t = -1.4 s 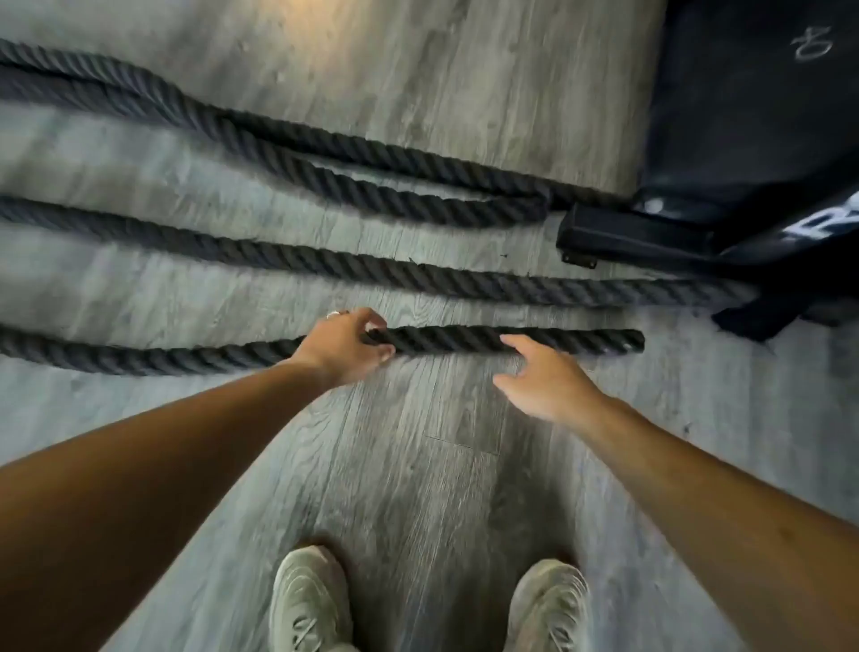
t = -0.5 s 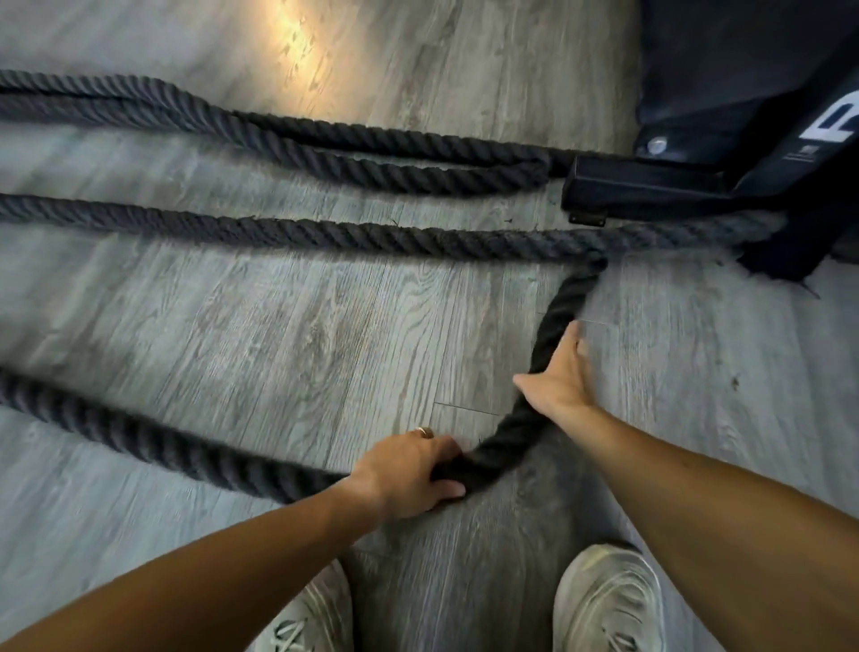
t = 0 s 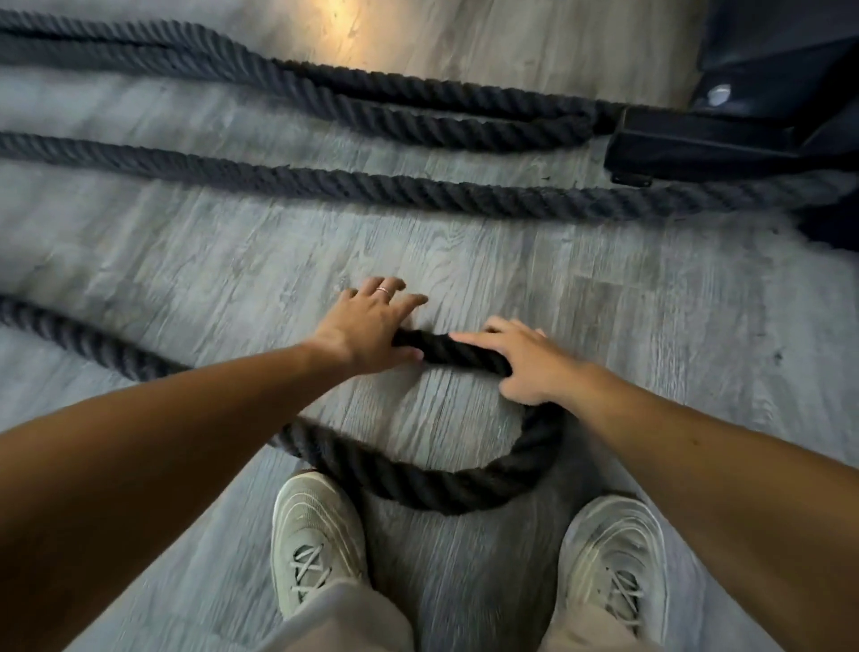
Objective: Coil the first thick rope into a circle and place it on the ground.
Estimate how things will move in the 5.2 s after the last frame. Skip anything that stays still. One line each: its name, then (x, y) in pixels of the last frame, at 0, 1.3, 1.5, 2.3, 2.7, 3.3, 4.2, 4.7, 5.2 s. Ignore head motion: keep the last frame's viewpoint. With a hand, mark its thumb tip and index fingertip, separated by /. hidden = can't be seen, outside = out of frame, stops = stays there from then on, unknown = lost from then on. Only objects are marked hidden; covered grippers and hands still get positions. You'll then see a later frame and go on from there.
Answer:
thick black twisted rope: (450, 491) (444, 396) (456, 380) (447, 423) (480, 419) (478, 430) (473, 437) (466, 427) (454, 406)
left hand: (419, 349)/(416, 301) (486, 320)/(490, 299) (442, 313)/(417, 303) (478, 345)/(481, 291) (474, 340)/(416, 315) (465, 377)/(423, 307) (454, 342)/(390, 303) (451, 336)/(433, 275) (413, 367)/(346, 354)
right hand: (510, 379)/(452, 331) (465, 419)/(462, 392) (504, 361)/(497, 339) (472, 386)/(509, 304) (510, 375)/(598, 335) (504, 345)/(528, 276) (509, 352)/(491, 269) (507, 416)/(594, 396) (504, 308)/(539, 270)

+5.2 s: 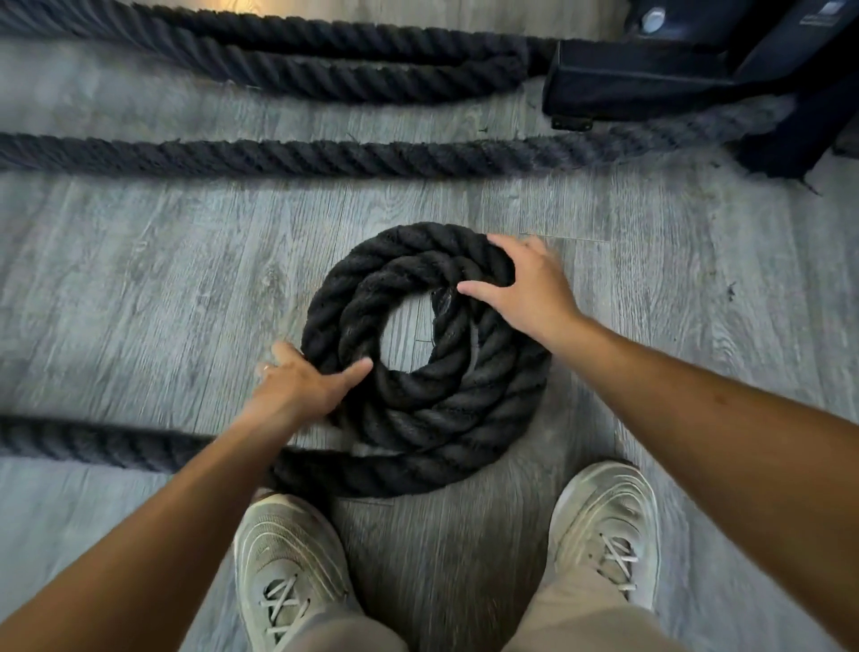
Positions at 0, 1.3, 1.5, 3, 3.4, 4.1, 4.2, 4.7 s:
left hand: (367, 359)/(289, 356) (366, 293)/(337, 243) (365, 293)/(334, 242) (336, 294)/(283, 285) (313, 290)/(289, 275) (311, 280)/(290, 262) (314, 276)/(300, 257) (320, 370)/(278, 334)
right hand: (459, 280)/(490, 233) (472, 303)/(530, 251) (474, 367)/(550, 348) (505, 299)/(558, 268) (520, 344)/(562, 325) (550, 366)/(584, 350) (551, 366)/(583, 349) (539, 258)/(553, 248)

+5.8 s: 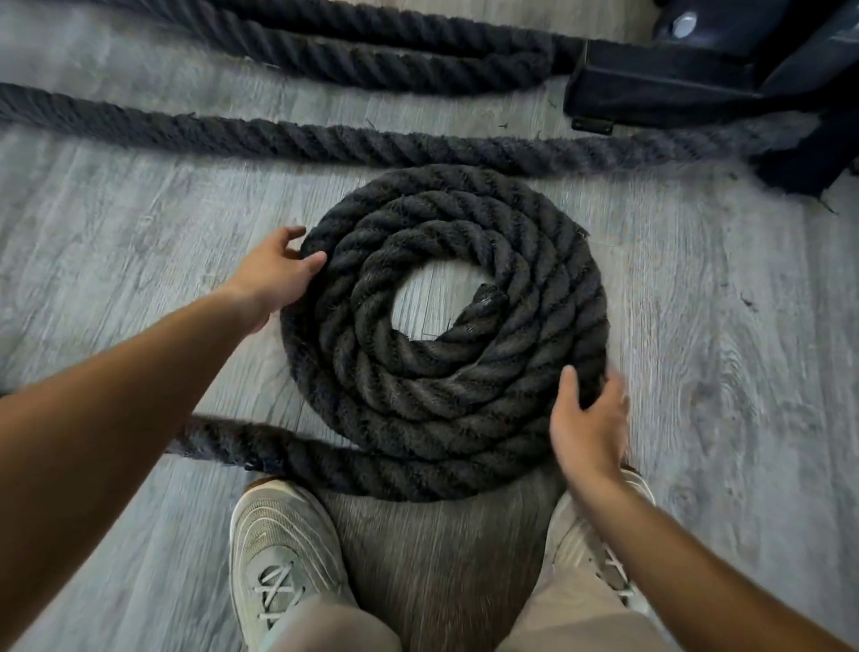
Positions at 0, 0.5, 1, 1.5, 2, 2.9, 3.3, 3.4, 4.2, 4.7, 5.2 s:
left hand: (324, 256)/(307, 234) (323, 345)/(291, 315) (318, 245)/(303, 218) (314, 346)/(273, 343) (299, 251)/(292, 219) (298, 250)/(301, 207) (321, 368)/(280, 336) (313, 347)/(267, 308) (318, 364)/(265, 317) (284, 260)/(267, 228) (308, 358)/(263, 326)
right hand: (572, 369)/(606, 364) (566, 258)/(578, 244) (565, 380)/(601, 372) (570, 241)/(581, 238) (574, 365)/(606, 352) (573, 371)/(617, 359) (585, 243)/(602, 239) (580, 258)/(600, 243) (585, 231)/(603, 235) (590, 370)/(631, 342) (598, 239)/(615, 219)

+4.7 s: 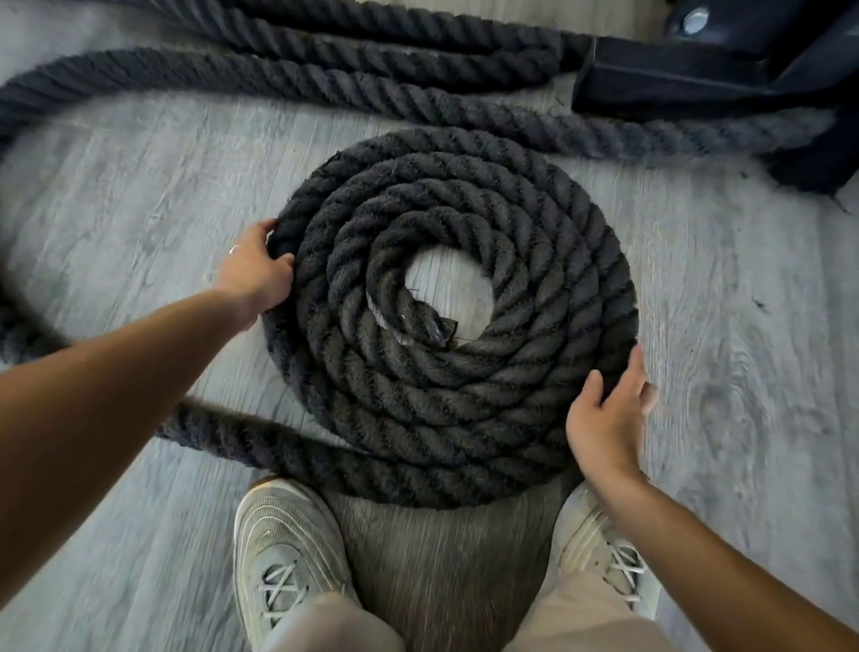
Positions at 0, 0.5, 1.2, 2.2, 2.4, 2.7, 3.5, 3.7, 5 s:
thick black twisted rope: (447, 367) (442, 358) (451, 355) (436, 337) (423, 336) (444, 334) (491, 272) (487, 298) (620, 334)
left hand: (290, 258)/(273, 225) (313, 356)/(269, 324) (294, 303)/(266, 266) (286, 327)/(258, 279) (294, 342)/(305, 287) (415, 345)/(403, 310) (497, 311)/(451, 299) (437, 332)/(423, 301) (569, 354)/(552, 321)
right hand: (597, 370)/(639, 342) (606, 238)/(624, 218) (624, 292)/(647, 257) (607, 259)/(623, 238) (591, 264)/(616, 249) (552, 349)/(596, 322) (514, 368)/(539, 327) (519, 356)/(539, 316) (699, 313)/(747, 287)

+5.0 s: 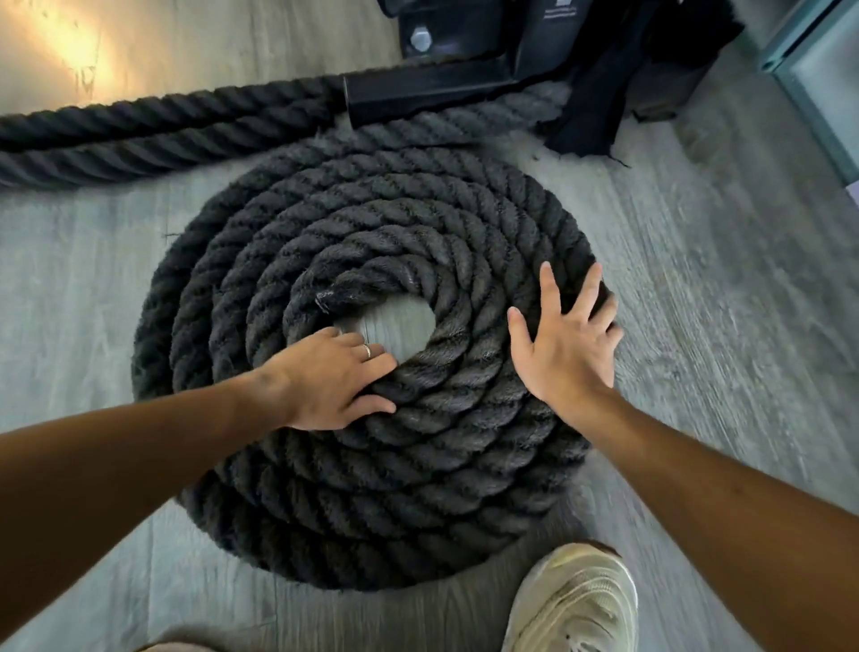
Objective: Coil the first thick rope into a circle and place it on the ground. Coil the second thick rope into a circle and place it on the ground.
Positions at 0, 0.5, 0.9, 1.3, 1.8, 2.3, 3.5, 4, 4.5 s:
thick black twisted rope: (423, 370) (461, 289) (476, 289) (531, 287) (568, 287) (657, 291) (557, 290) stops
thick black twisted rope: (174, 145) (174, 145) (174, 145) (174, 145) (174, 145) (174, 145) (174, 145) (174, 145) (154, 177)
left hand: (402, 398)/(393, 361) (520, 367)/(488, 337) (489, 385)/(498, 331) (588, 343)/(570, 301) (469, 263)/(440, 224) (562, 311)/(523, 258) (411, 270)/(412, 243) (212, 194)/(203, 169) (208, 230)/(176, 200)
right hand: (521, 307)/(559, 265) (572, 326)/(616, 299) (575, 337)/(610, 304) (644, 276)/(660, 241) (627, 342)/(677, 312) (754, 291)/(777, 263) (515, 241)/(505, 227) (278, 169)/(260, 121) (272, 211)/(244, 181)

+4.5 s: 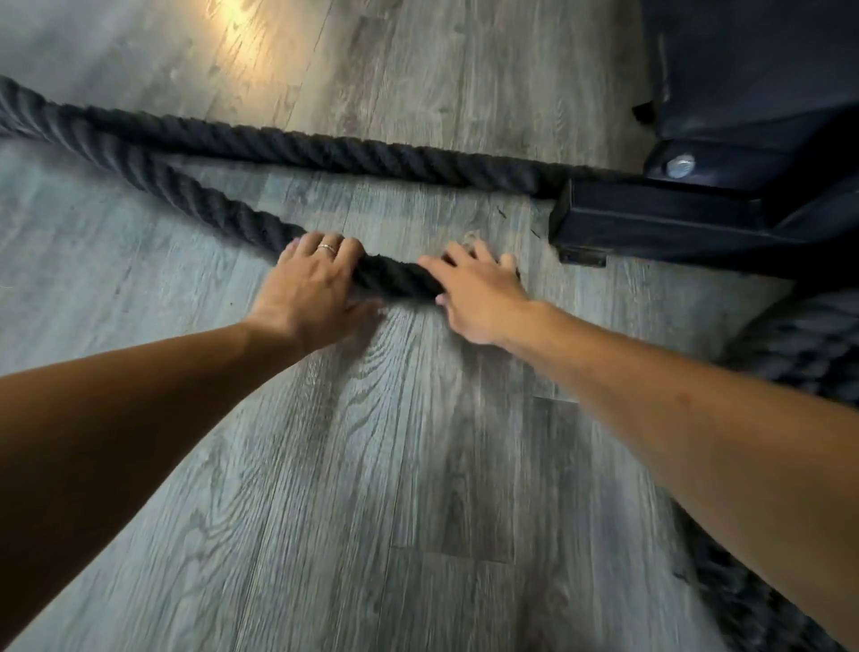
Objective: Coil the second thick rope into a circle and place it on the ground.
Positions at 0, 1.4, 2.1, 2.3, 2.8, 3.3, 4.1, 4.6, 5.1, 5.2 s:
thick black twisted rope: (389, 277) outside outside outside (462, 643) (483, 647) (489, 627) outside outside outside
left hand: (378, 299)/(353, 256) (458, 515)/(431, 427) (451, 483)/(401, 508) (449, 498)/(424, 535) (458, 504)/(416, 526) (497, 480)/(458, 412) (419, 481)/(376, 500) (403, 467)/(361, 461) (434, 481)/(416, 447) (436, 480)/(413, 445)
right hand: (443, 291)/(423, 252) (486, 549)/(487, 467) (504, 525)/(528, 473) (512, 502)/(530, 449) (401, 613)/(530, 481) (450, 606)/(519, 471) (471, 575)/(571, 541) (446, 497)/(513, 409) (460, 551)/(531, 443) (466, 583)/(575, 513)

